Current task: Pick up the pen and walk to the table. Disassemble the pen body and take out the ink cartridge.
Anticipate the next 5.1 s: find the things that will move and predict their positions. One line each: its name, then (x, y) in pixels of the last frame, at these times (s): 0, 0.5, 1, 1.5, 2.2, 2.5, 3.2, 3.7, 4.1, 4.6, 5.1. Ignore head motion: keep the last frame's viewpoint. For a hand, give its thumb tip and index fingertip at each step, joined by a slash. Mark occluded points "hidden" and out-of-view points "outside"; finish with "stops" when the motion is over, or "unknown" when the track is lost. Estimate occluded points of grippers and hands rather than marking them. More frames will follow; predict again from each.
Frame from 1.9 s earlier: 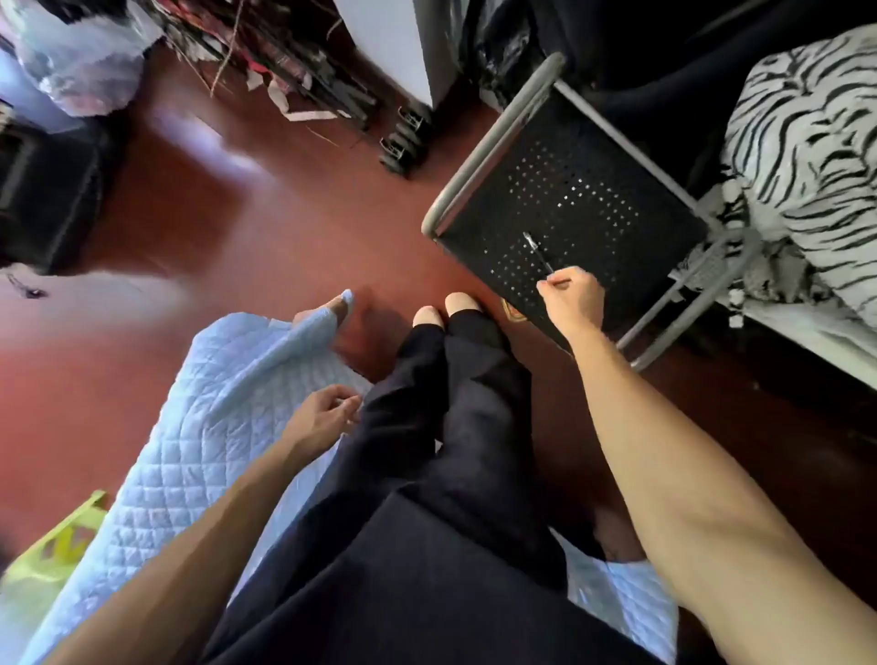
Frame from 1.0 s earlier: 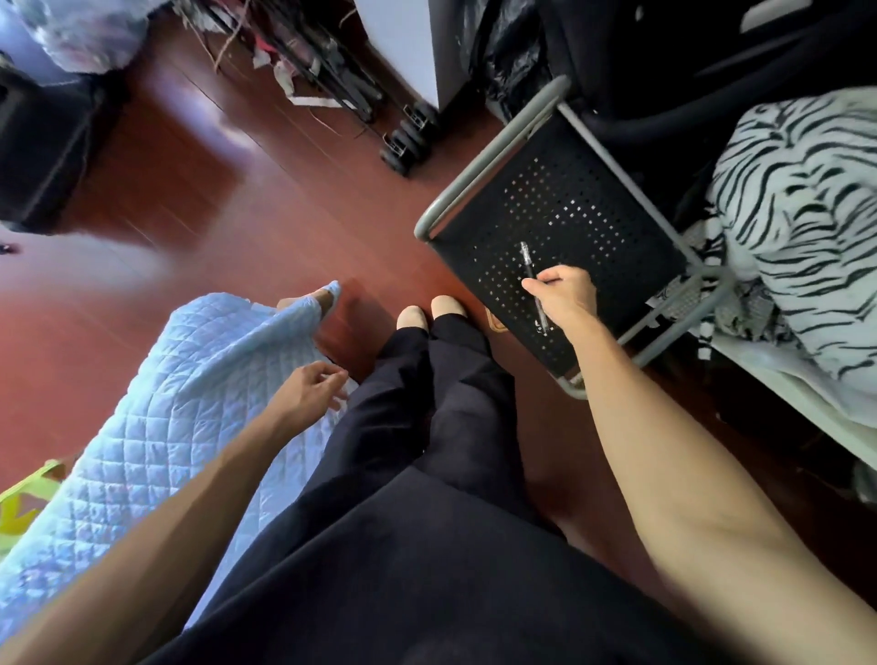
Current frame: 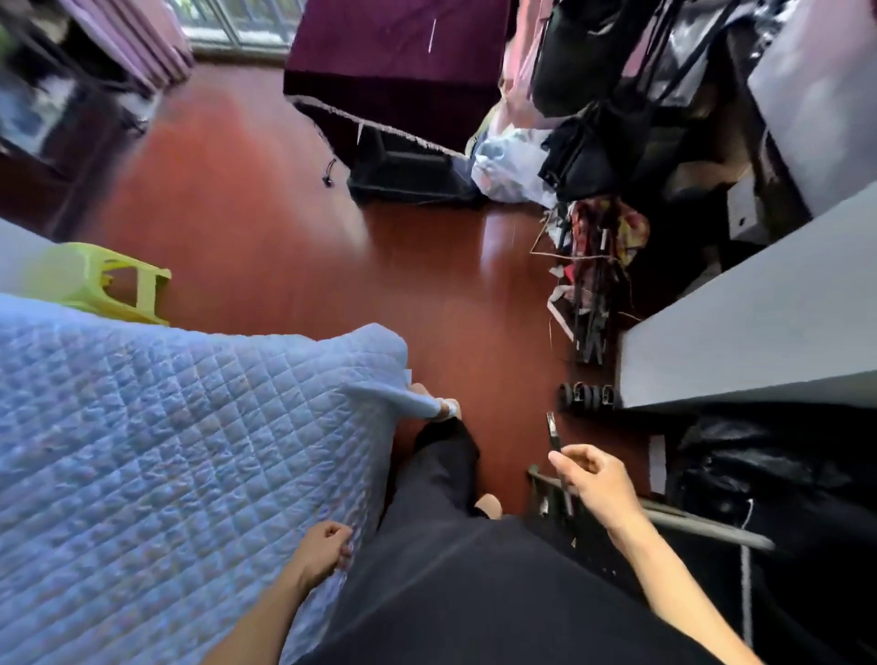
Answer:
clear pen barrel with black grip: (562, 469) (524, 300) (467, 133) (417, 48) outside outside (383, 32) stops
clear pen cap with black clip: (552, 425) (517, 263) (455, 107) (412, 26) outside outside (388, 23) stops
left hand: (341, 542)/(346, 553) (375, 304)/(380, 310) (328, 242)/(334, 250) (286, 130)/(290, 131) (288, 57)/(292, 59) (327, 17)/(330, 19) (384, 24)/(391, 26) (383, 19)/(396, 25) (380, 16)/(390, 16) (382, 17)/(389, 21) (384, 13)/(388, 27)
right hand: (551, 462)/(557, 462) (515, 290)/(517, 293) (458, 126)/(461, 129) (412, 44)/(413, 48) outside outside (381, 34)/(385, 27) (396, 18)/(390, 22) stops

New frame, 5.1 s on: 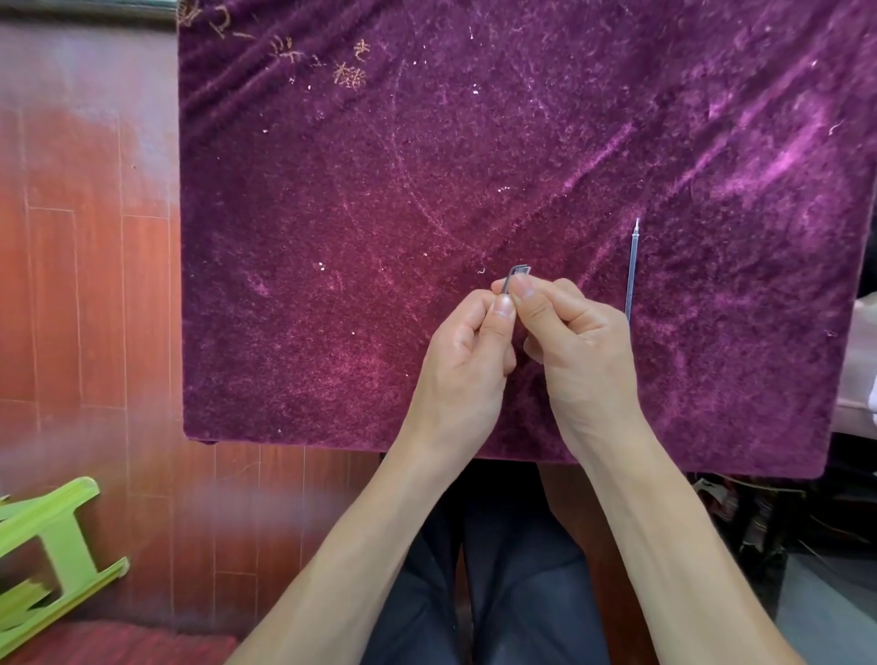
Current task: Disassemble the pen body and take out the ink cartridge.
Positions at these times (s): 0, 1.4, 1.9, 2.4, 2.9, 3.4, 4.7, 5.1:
clear pen barrel with black grip: (491, 340) (478, 283) (480, 280) (482, 287) (488, 298) (510, 350) (504, 356) (499, 370)
clear pen cap with black clip: (515, 280) (534, 161) stops
small metal pen tip cone: hidden (481, 250) (482, 237) (484, 242) (492, 253) (525, 311) (519, 315) (513, 318)
left hand: (501, 297)/(514, 333) (476, 276)/(485, 271) (480, 261)/(490, 260) (486, 267)/(497, 266) (489, 276)/(501, 277) (505, 335)/(521, 334) (498, 335)/(519, 341) (495, 339)/(521, 342)
right hand: (517, 288)/(500, 284) (539, 145)/(536, 149) (534, 140)/(535, 141) (542, 139)/(545, 136) (573, 166)/(563, 165) (526, 311)/(518, 319) (524, 315)/(516, 312) (531, 319)/(502, 309)

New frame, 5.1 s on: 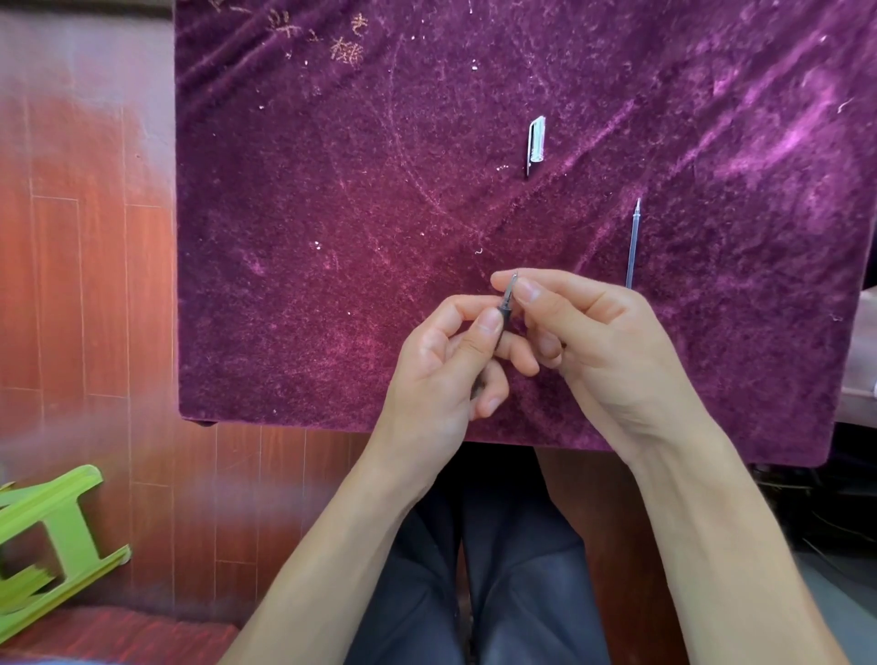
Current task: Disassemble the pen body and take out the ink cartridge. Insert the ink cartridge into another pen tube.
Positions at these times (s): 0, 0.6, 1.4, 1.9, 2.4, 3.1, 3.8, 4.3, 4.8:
clear pen barrel with black grip: (495, 346) (496, 347) (513, 333) (527, 297) (521, 226) (504, 229) (496, 240) (497, 260) (516, 333)
small metal pen tip cone: (510, 292) (512, 300) (529, 291) (574, 211) (583, 109) (572, 118) stops
thin ink cartridge: hidden hidden hidden (537, 265) (527, 197) (511, 202) (503, 210) (505, 230) (525, 306)
left hand: (491, 314)/(517, 317) (485, 321)/(519, 321) (506, 317)/(531, 317) (523, 288)/(545, 286) (521, 217)/(540, 218) (503, 221)/(520, 221) (495, 233)/(515, 230) (496, 253)/(517, 250) (514, 324)/(534, 331)
right hand: (527, 291)/(498, 283) (525, 288)/(504, 286) (537, 276)/(529, 285) (589, 215)/(579, 210) (588, 107)/(582, 100) (575, 119)/(570, 104) (575, 126)/(569, 105) (611, 168)/(593, 170) (539, 315)/(528, 305)

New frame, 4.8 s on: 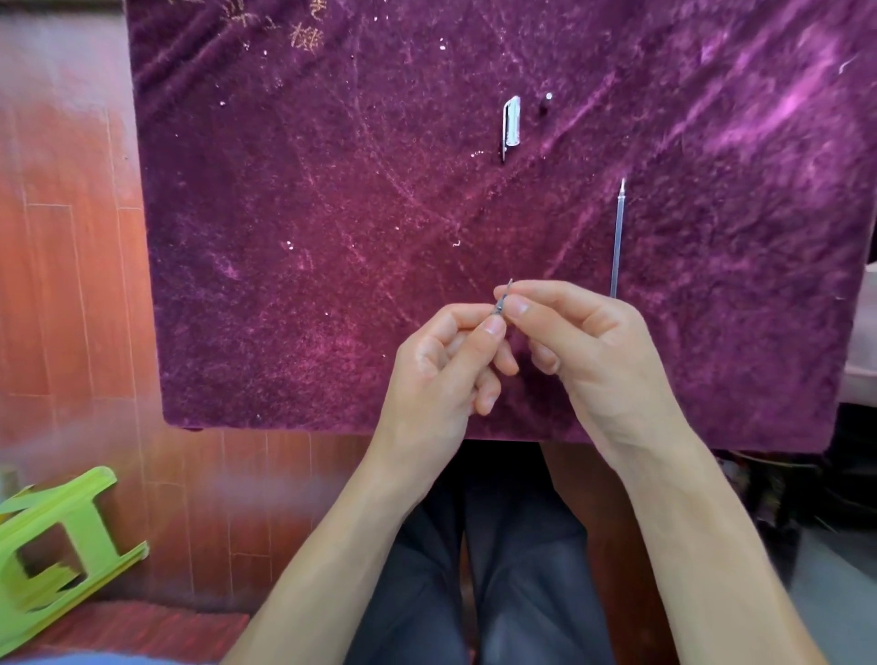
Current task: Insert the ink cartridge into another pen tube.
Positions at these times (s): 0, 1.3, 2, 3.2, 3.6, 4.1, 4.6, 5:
clear pen barrel with black grip: (492, 329) (455, 343) (397, 377) (464, 332) (530, 315) (547, 303) (550, 308) (532, 309)
thin ink cartridge: (503, 300) (496, 240) (392, 274) stops
thin ink cartridge: (618, 243) (618, 243) (618, 243) (618, 243) (618, 243) (629, 251) (639, 252) (652, 225)
left hand: (490, 321)/(511, 327) (452, 341)/(470, 340) (395, 377)/(416, 371) (461, 333)/(480, 332) (529, 316)/(543, 317) (545, 302)/(560, 302) (547, 310)/(563, 309) (532, 309)/(547, 311)
right hand: (516, 309)/(504, 300) (528, 168)/(520, 178) (387, 207)/(389, 218) (585, 201)/(589, 199) (639, 189)/(642, 196) (621, 182)/(633, 198) (630, 191)/(628, 207) (697, 173)/(685, 186)

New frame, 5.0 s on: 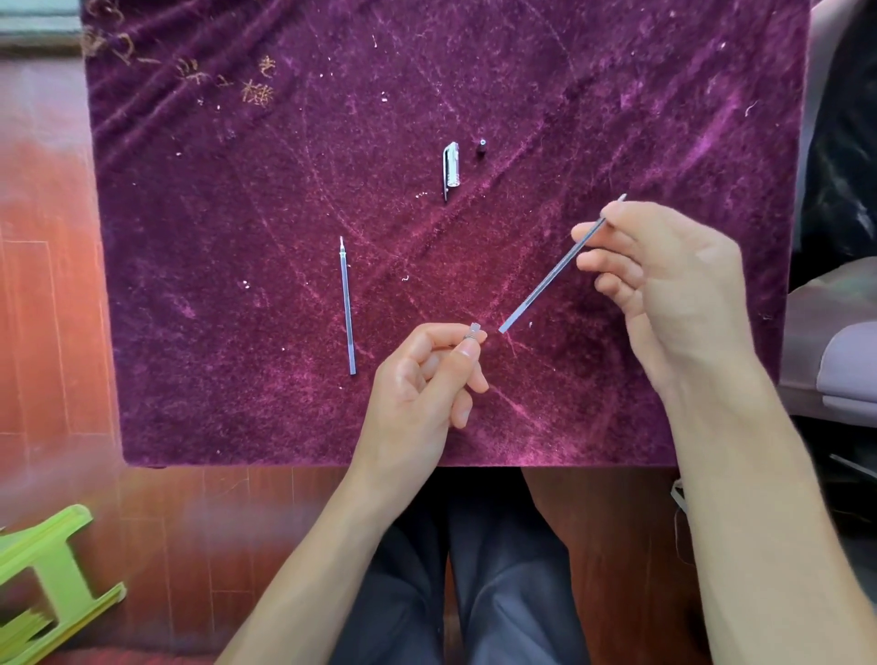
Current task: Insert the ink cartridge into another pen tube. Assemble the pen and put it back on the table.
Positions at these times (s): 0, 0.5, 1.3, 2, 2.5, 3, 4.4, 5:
clear pen barrel with black grip: (469, 341) (457, 349) (459, 366) (452, 356) (446, 353) (436, 342) (429, 312) (457, 339)
small metal pen tip cone: (481, 145) (481, 145) (481, 145) (481, 145) (481, 145) (481, 145) (469, 265) (482, 299)
thin ink cartridge: (562, 265) (527, 286) (510, 292) (466, 324) (453, 335) (443, 320) (439, 286) (470, 316)
left hand: (468, 341)/(484, 342) (453, 352)/(467, 348) (459, 370)/(470, 364) (450, 356)/(463, 352) (446, 356)/(458, 348) (434, 345)/(447, 338) (425, 315)/(440, 311) (456, 341)/(471, 338)
right hand: (610, 213)/(598, 226) (586, 243)/(578, 249) (553, 236)/(545, 237) (486, 301)/(478, 298) (467, 331)/(457, 328) (460, 325)/(442, 320) (485, 268)/(468, 249) (495, 293)/(485, 275)

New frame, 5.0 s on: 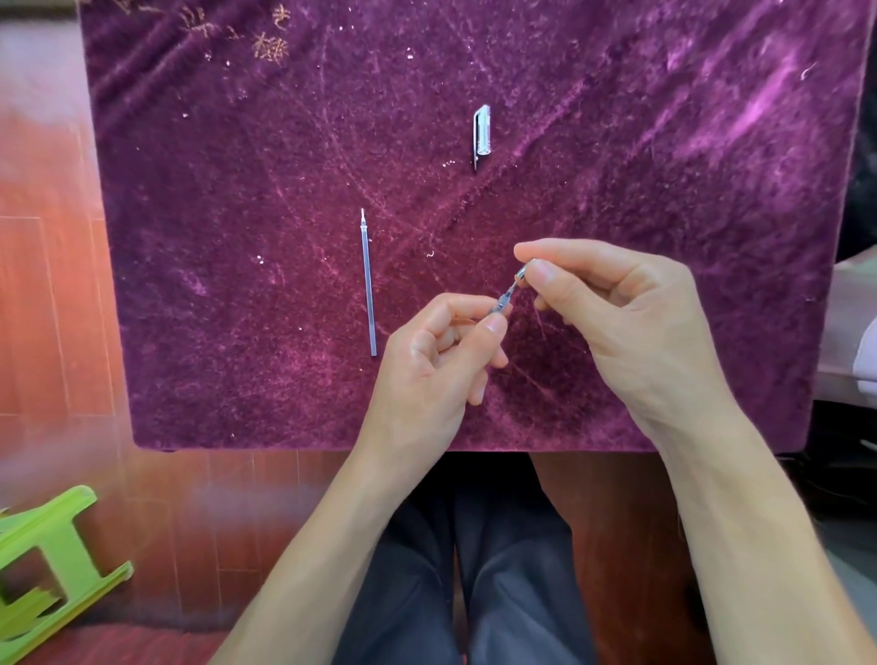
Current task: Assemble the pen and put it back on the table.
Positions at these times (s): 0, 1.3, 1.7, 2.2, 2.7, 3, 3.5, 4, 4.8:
clear pen barrel with black grip: (492, 318) (490, 350) (482, 342) (479, 336) (488, 325) (488, 325) (470, 311) (429, 266) (448, 278)
clear pen cap with black clip: (481, 133) (481, 133) (481, 133) (481, 133) (481, 133) (481, 133) (481, 133) (478, 132) (503, 182)
small metal pen tip cone: (522, 274) (505, 321) (494, 319) (489, 318) (498, 306) (497, 306) (479, 292) (432, 226) (457, 237)
left hand: (492, 320)/(506, 317) (481, 338)/(509, 338) (472, 335)/(503, 333) (474, 336)/(495, 327) (480, 323)/(507, 319) (478, 319)/(510, 343) (463, 315)/(480, 303) (419, 265)/(443, 255) (444, 280)/(461, 260)
right hand: (536, 269)/(527, 248) (517, 316)/(495, 312) (511, 313)/(490, 310) (502, 308)/(487, 305) (512, 293)/(487, 292) (513, 295)/(486, 294) (487, 277)/(472, 275) (460, 102)/(491, 107) (516, 164)/(503, 146)

